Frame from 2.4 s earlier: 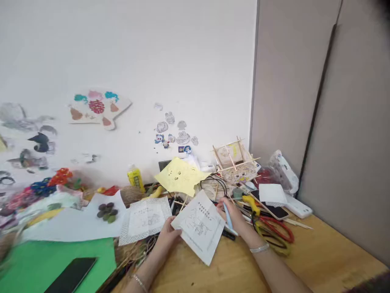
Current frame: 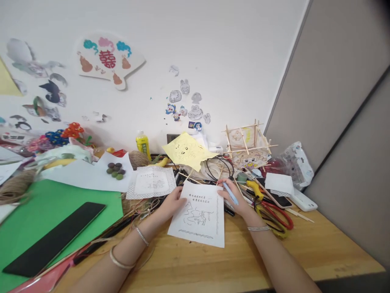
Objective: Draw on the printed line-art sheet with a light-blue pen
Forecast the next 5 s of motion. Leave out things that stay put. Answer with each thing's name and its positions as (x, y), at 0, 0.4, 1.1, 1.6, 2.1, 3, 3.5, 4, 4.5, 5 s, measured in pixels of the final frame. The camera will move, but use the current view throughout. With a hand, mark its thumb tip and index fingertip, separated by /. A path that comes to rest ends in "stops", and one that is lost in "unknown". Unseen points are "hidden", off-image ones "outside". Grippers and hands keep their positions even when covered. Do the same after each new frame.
white line-art sheet: (199, 213) (192, 222) stops
light-blue pen: (230, 193) (219, 202) (230, 214) (227, 224) stops
left hand: (190, 200)/(189, 190) (202, 239)/(205, 226) stops
right hand: (218, 193)/(217, 185) (210, 195)/(209, 189) (206, 222)/(214, 224) (207, 230)/(219, 234) stops

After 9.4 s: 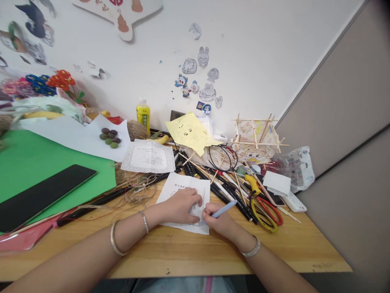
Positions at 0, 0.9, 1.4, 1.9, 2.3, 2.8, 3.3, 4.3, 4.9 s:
white line-art sheet: (185, 202) (185, 202) (183, 204) (187, 209) (195, 207) (201, 200) stops
light-blue pen: (223, 209) (223, 209) (238, 194) (230, 196) (228, 198) (228, 201) (237, 204) (216, 209) (214, 209)
left hand: (196, 222)/(201, 208) (197, 221)/(200, 208) (186, 192)/(188, 188) (187, 196)/(182, 184) (188, 178)/(183, 183) (195, 198)/(194, 193) (191, 224)/(196, 210) stops
right hand: (203, 215)/(212, 219) (204, 214)/(212, 220) (222, 183)/(221, 189) (218, 184)/(217, 185) (217, 185)/(215, 185) (219, 184)/(218, 185) (212, 197)/(209, 203) (195, 214)/(204, 219) (196, 214)/(204, 218)

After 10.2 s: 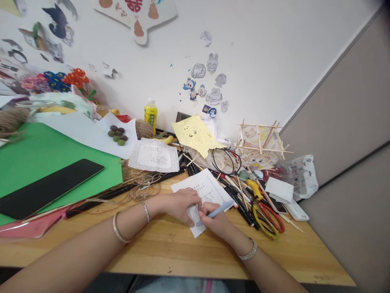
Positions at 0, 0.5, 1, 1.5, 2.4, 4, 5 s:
white line-art sheet: (202, 201) (200, 202) (202, 203) (201, 204) (208, 209) hidden (217, 222)
light-blue pen: (219, 209) (231, 201) (251, 195) (253, 195) (247, 196) (221, 197) (211, 199)
left hand: (191, 226)/(198, 212) (189, 227)/(199, 213) (188, 193)/(185, 185) (182, 188)/(187, 181) (192, 181)/(194, 173) unknown
right hand: (200, 214)/(208, 219) (209, 200)/(215, 208) (236, 183)/(237, 193) (237, 182)/(237, 189) (231, 182)/(233, 182) (198, 196)/(202, 199) (196, 198)/(200, 205)

